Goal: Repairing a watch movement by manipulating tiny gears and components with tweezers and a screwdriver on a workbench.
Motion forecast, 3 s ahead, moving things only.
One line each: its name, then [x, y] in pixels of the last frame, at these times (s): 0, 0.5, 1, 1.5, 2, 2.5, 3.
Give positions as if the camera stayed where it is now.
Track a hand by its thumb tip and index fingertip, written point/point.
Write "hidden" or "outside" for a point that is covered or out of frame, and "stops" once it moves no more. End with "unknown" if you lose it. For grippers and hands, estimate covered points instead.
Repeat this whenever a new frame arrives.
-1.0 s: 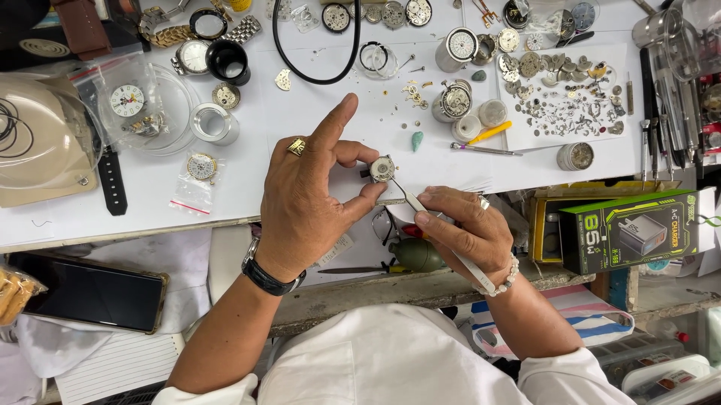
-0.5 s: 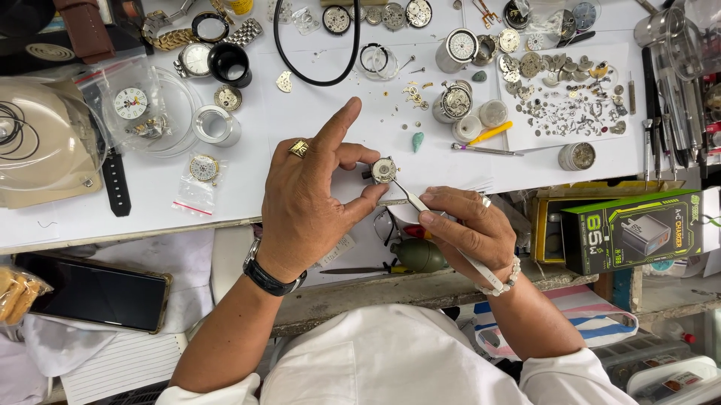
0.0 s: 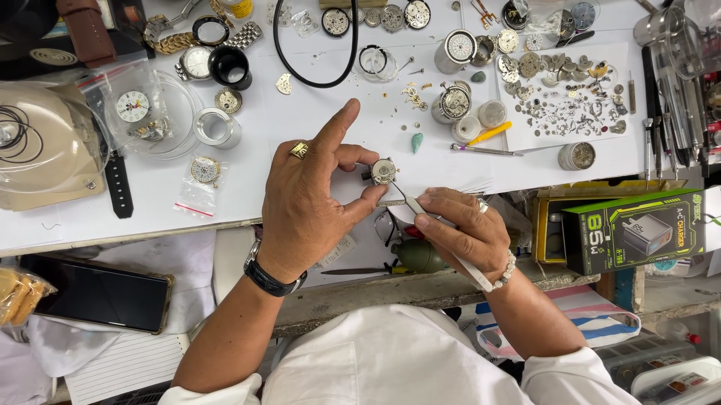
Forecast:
metal tweezers: [442, 235] [438, 236] [443, 237] [422, 192] [415, 192] [479, 211] [477, 220]
watch movement in small holder: [383, 172] [383, 173] [382, 172] [370, 178] [367, 179] [378, 173] [381, 175]
small round watch disc: [384, 171] [384, 171] [384, 169] [364, 118] [354, 122] [362, 121] [362, 121]
left hand: [382, 185]/[353, 109] [381, 184]/[353, 110] [384, 188]/[351, 110] [371, 187]/[336, 116] [371, 191]/[334, 117] [375, 178]/[347, 124] [382, 175]/[352, 131]
right hand: [428, 220]/[423, 220] [421, 223]/[418, 220] [427, 221]/[423, 220] [413, 175]/[396, 167] [402, 179]/[387, 169] [457, 194]/[468, 183] [448, 201]/[459, 193]

